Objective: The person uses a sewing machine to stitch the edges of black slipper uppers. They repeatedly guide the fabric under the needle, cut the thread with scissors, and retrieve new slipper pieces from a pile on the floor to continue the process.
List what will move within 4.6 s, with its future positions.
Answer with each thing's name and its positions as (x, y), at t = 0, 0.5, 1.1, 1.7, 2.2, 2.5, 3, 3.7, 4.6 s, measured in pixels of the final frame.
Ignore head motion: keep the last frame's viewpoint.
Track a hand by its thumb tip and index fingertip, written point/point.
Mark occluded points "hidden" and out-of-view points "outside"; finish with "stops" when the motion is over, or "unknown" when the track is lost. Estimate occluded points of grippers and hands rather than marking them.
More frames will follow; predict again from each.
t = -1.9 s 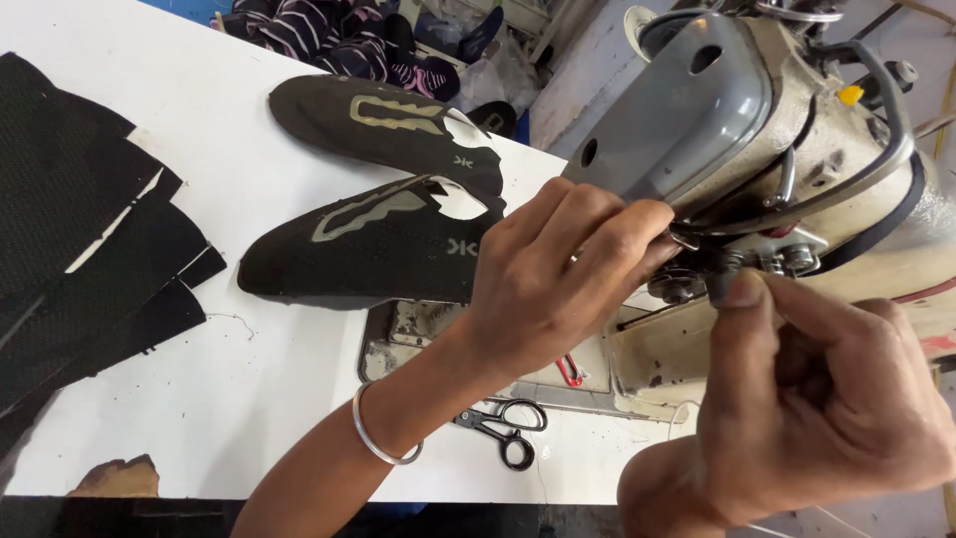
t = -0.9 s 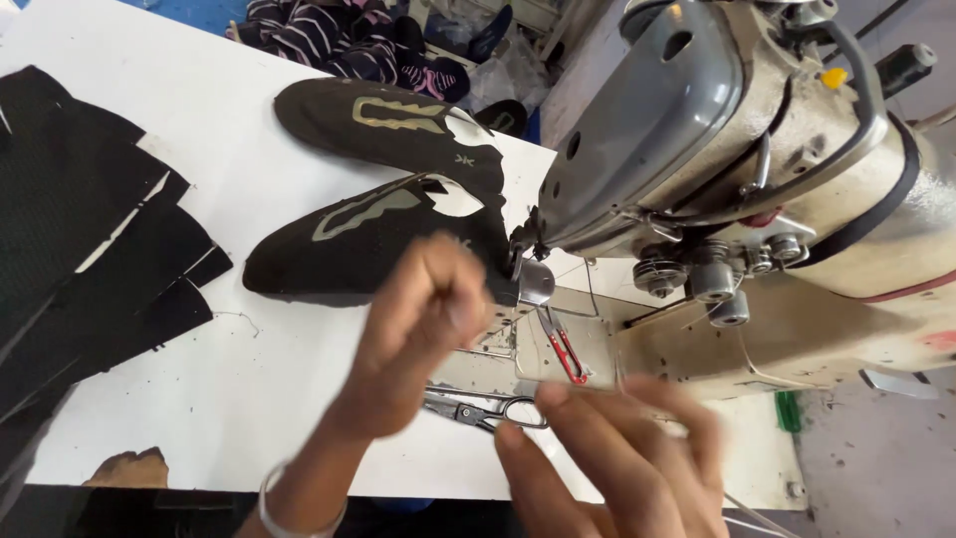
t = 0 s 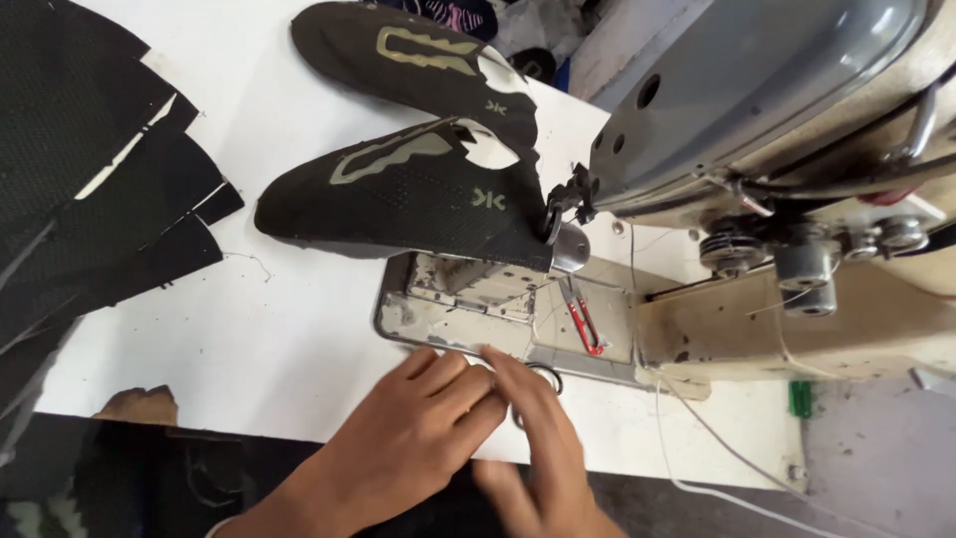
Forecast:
thin sewing thread: (500, 386) (536, 333) (607, 265) (613, 255) (613, 218) (626, 221) (615, 210) (588, 194) (612, 217)
left hand: (474, 443)/(492, 404) (496, 329)/(502, 311) (561, 214)/(549, 207) (594, 191)/(575, 201) (596, 190)/(571, 201) (569, 188)/(562, 176) (583, 198)/(589, 164) (564, 186)/(553, 175) (568, 205)/(604, 196)
right hand: (473, 440)/(497, 370) (555, 346)/(564, 341) (660, 289)/(663, 301) (629, 262)/(647, 269) (618, 225)/(628, 227) (633, 234)/(640, 237) (624, 227)/(622, 224) (607, 241)/(627, 227) (610, 237)/(608, 221)

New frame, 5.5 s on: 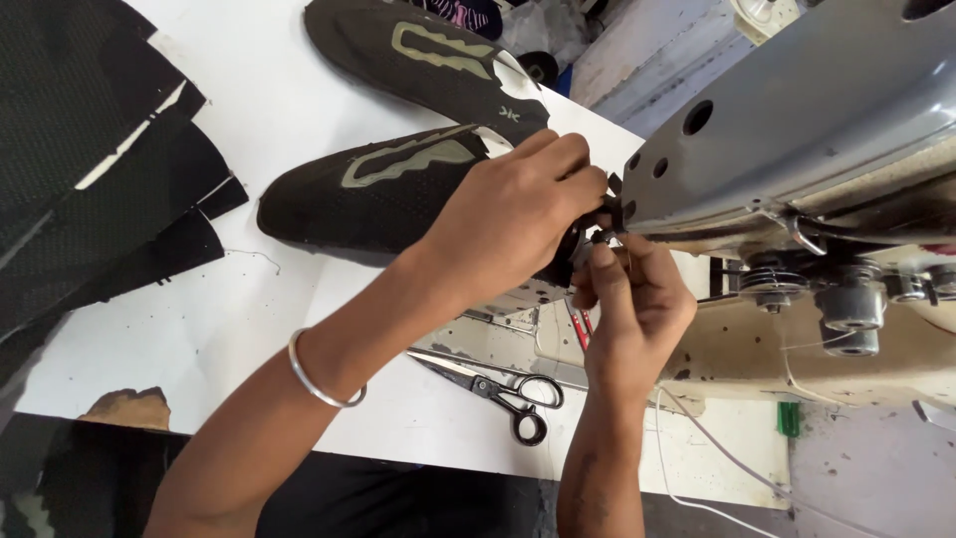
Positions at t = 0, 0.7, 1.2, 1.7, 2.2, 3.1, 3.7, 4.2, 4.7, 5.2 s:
red thread snips: (580, 324) (580, 324) (580, 324) (580, 324) (603, 375) (566, 386) (586, 357) stops
thin sewing thread: (612, 236) (547, 342) (551, 315) (489, 416) (519, 382) (555, 365) (575, 241) (577, 238) (584, 239) (588, 245)
left hand: (579, 201)/(588, 194) (550, 321)/(542, 301) (563, 191)/(554, 192) (459, 454)/(476, 432) (510, 394)/(511, 380) (546, 374)/(546, 359) (562, 250)/(564, 233) (562, 252)/(563, 234) (566, 254)/(572, 232) (567, 251)/(576, 224)
right hand: (604, 249)/(602, 233) (548, 400)/(539, 377) (537, 403)/(523, 379) (574, 392)/(567, 375) (603, 378)/(590, 379) (571, 380)/(542, 391) (579, 358)/(599, 349) (580, 355)/(598, 349) (578, 353)/(597, 346) (586, 259)/(606, 241)

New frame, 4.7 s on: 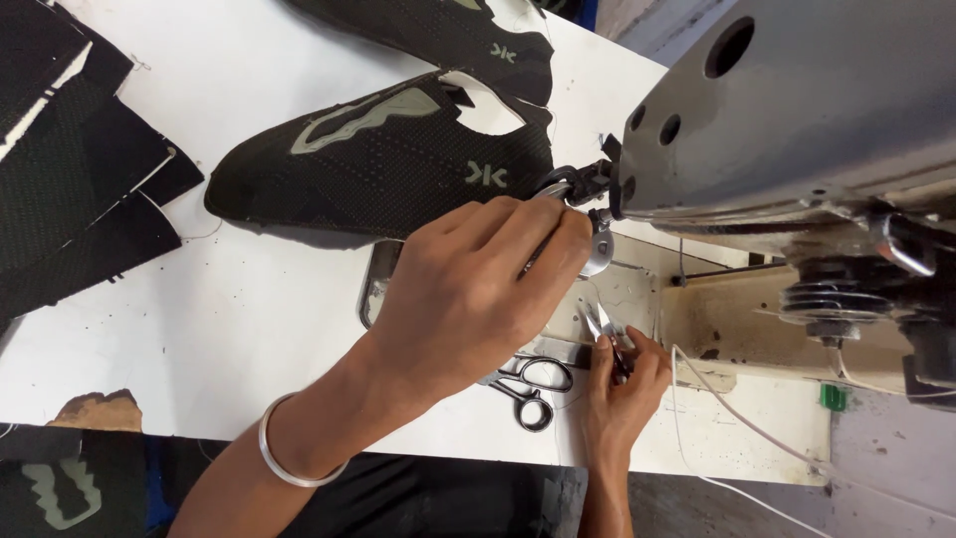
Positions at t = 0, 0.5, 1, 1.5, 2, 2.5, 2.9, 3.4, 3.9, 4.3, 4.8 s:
red thread snips: (609, 338) (606, 343) (602, 348) stops
black slipper upper: (382, 164) (382, 164) (382, 164) (382, 164) (382, 164) (381, 173) (378, 176) (365, 174) (365, 171) (356, 168) (348, 167)
thin sewing thread: (592, 224) (601, 227) (607, 243) (567, 519) (562, 457) (625, 244) (615, 243) (601, 242) (602, 235) (602, 231) (594, 230)
left hand: (567, 243)/(573, 215) (569, 239)/(579, 204) (563, 263)/(580, 225) outside/(546, 515) (545, 472)/(531, 459) (526, 303)/(532, 260) (535, 298)/(531, 257) (526, 294)/(530, 256) (512, 287)/(523, 242) (511, 288)/(518, 244) (508, 291)/(515, 243)
right hand: (600, 340)/(625, 331) (602, 243)/(628, 220) (611, 262)/(620, 268) outside/(567, 527) (568, 453)/(569, 445) (638, 259)/(642, 250) (624, 252)/(618, 247) (609, 247)/(609, 244) (612, 240)/(612, 238) (611, 236)/(611, 238) (604, 238)/(607, 241)

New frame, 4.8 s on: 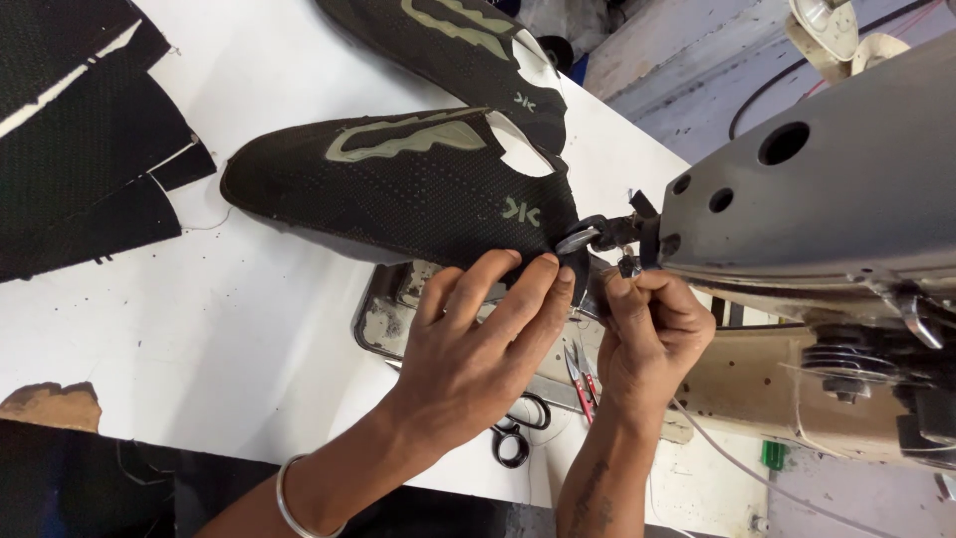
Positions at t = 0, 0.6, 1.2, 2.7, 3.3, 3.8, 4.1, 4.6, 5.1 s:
black slipper upper: (406, 184) (414, 181) (414, 181) (430, 195) (420, 213) (406, 226) (409, 235) (417, 242) (439, 203)
left hand: (545, 318)/(560, 276) (587, 285)/(593, 255) (586, 280)/(574, 275) (596, 319)/(601, 277) (526, 313)/(534, 286) (497, 348)/(507, 320) (504, 341)/(514, 312) (524, 333)/(530, 305) (544, 283)/(552, 259)
right hand: (624, 280)/(626, 283) (627, 281)/(623, 282) (621, 286)/(621, 282) (574, 315)/(548, 336) (533, 350)/(518, 378) (528, 347)/(513, 387) (528, 349)/(507, 382) (523, 356)/(503, 372) (535, 324)/(511, 336)

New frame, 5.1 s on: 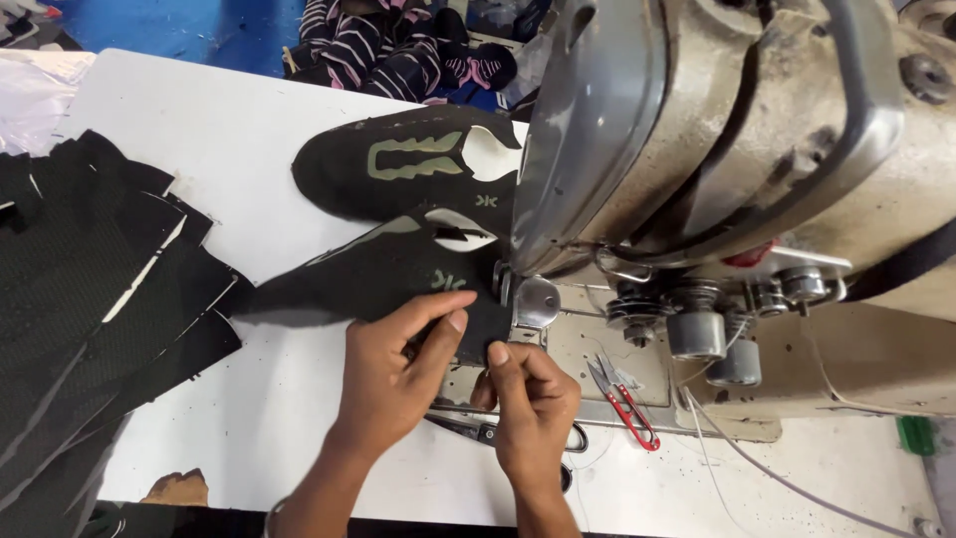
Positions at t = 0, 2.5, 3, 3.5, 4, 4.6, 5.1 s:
black slipper upper: (388, 281) (395, 227) stops
black slipper upper: (60, 291) (341, 469) (397, 455) (395, 397) (394, 400) (405, 391) (381, 358)
left hand: (460, 317)/(467, 296) (254, 468)/(270, 389) (492, 390)/(494, 351) (487, 328)/(478, 323) (487, 338)/(491, 324) (488, 321)/(490, 309) (481, 310)/(480, 283)
right hand: (497, 351)/(483, 366) (472, 314)/(481, 339) (528, 386)/(516, 415) (513, 358)/(493, 397) (512, 363)/(486, 392) (517, 355)/(493, 389) (483, 406)/(468, 421)

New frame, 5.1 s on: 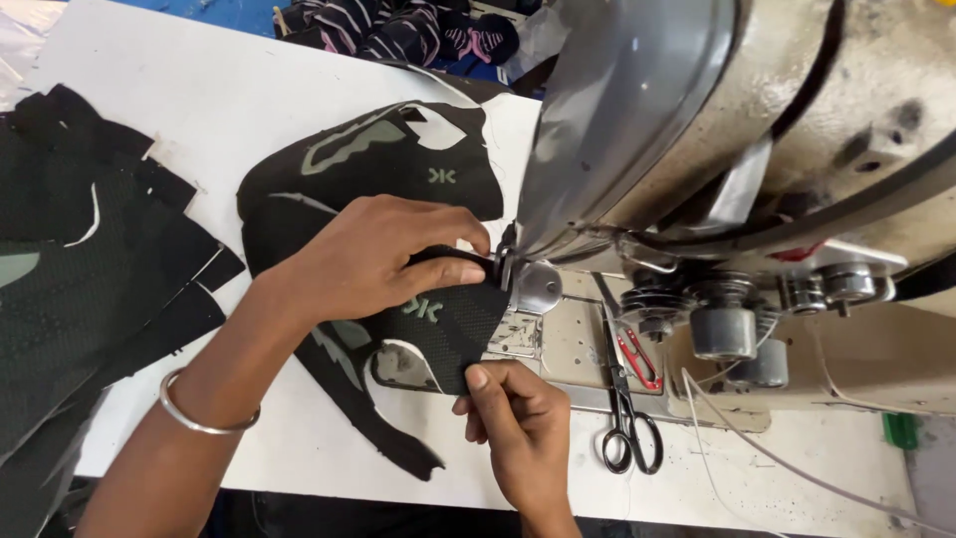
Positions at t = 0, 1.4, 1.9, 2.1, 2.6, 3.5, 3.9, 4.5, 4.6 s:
black slipper upper: (373, 326) (370, 295) (393, 315) (390, 312) (392, 269) (408, 229) stops
black slipper upper: (48, 262) (48, 262) (48, 262) (48, 262) (48, 262) (2, 295) outside (401, 369) (401, 369)
left hand: (476, 276)/(475, 248) (472, 368)/(481, 320) (500, 304)/(504, 285) (500, 303)/(502, 281) (496, 263)/(503, 252) outside outside (499, 328)/(499, 291) (499, 313)/(498, 295)
right hand: (477, 375)/(462, 389) (481, 379)/(470, 366) (524, 323)/(506, 350) (530, 341)/(514, 358) (506, 340)/(485, 364) (473, 412)/(477, 415) (482, 407)/(484, 409) (523, 330)/(498, 351) (522, 327)/(495, 345)

